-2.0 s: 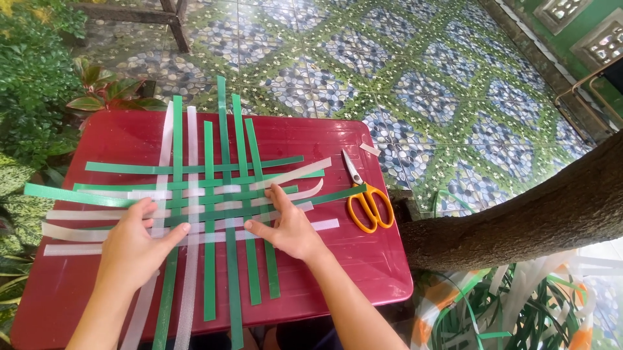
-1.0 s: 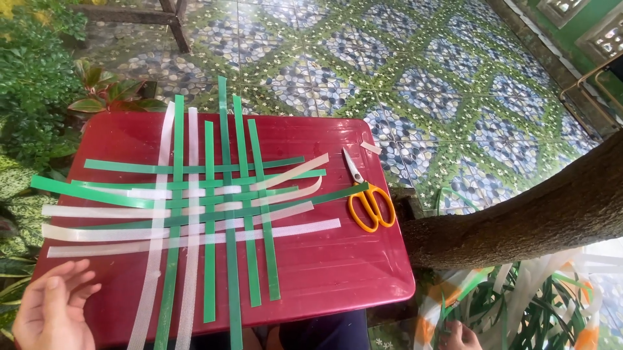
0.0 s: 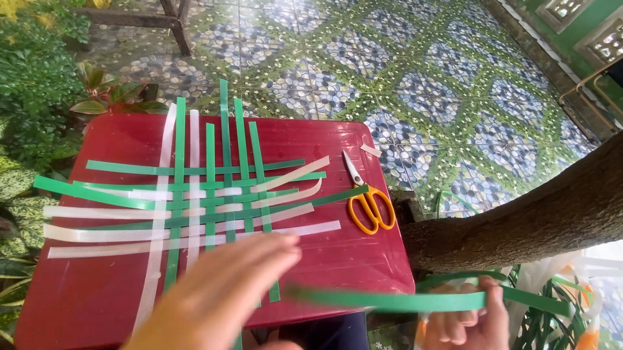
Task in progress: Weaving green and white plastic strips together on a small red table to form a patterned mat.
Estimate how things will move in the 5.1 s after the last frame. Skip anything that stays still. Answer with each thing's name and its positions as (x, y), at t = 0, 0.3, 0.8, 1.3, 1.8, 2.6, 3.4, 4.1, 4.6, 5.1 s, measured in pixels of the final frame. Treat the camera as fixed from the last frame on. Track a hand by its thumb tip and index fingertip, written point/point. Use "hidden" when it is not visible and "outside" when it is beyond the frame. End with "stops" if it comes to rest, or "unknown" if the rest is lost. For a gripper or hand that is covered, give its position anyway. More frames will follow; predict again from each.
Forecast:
long green plastic strip: (438, 301) (393, 296) (306, 237) (293, 252) (291, 294) (295, 320) (310, 327) (311, 327) (276, 292) (276, 290)
left hand: (295, 342)/(293, 247) (310, 320)/(303, 302) (216, 274)/(208, 258) (155, 281)/(162, 275) outside/(192, 296) (291, 344)/(265, 316) (276, 332)/(278, 330) (277, 339)/(276, 333) (253, 306)/(242, 292) (252, 307)/(245, 292)
right hand: (495, 281)/(482, 292) (431, 278)/(418, 278) (406, 267)/(352, 246) (365, 259)/(327, 264) (340, 285)/(329, 285) (334, 316)/(319, 314) (354, 326)/(334, 316) (372, 304)/(343, 305) unknown

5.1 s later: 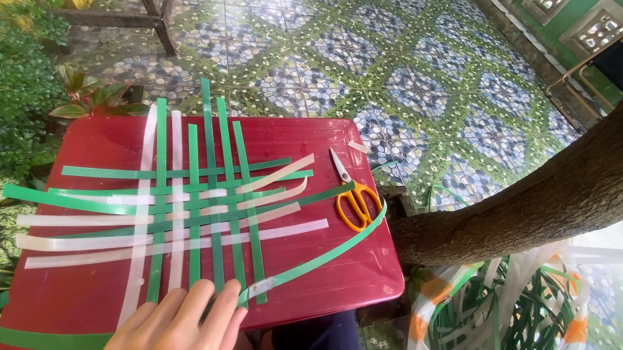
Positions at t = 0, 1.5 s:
long green plastic strip: (261, 287) (283, 282)
left hand: (237, 305)/(229, 290) (259, 307)/(265, 290)
right hand: (299, 346)/(308, 348) (407, 208)/(412, 237)

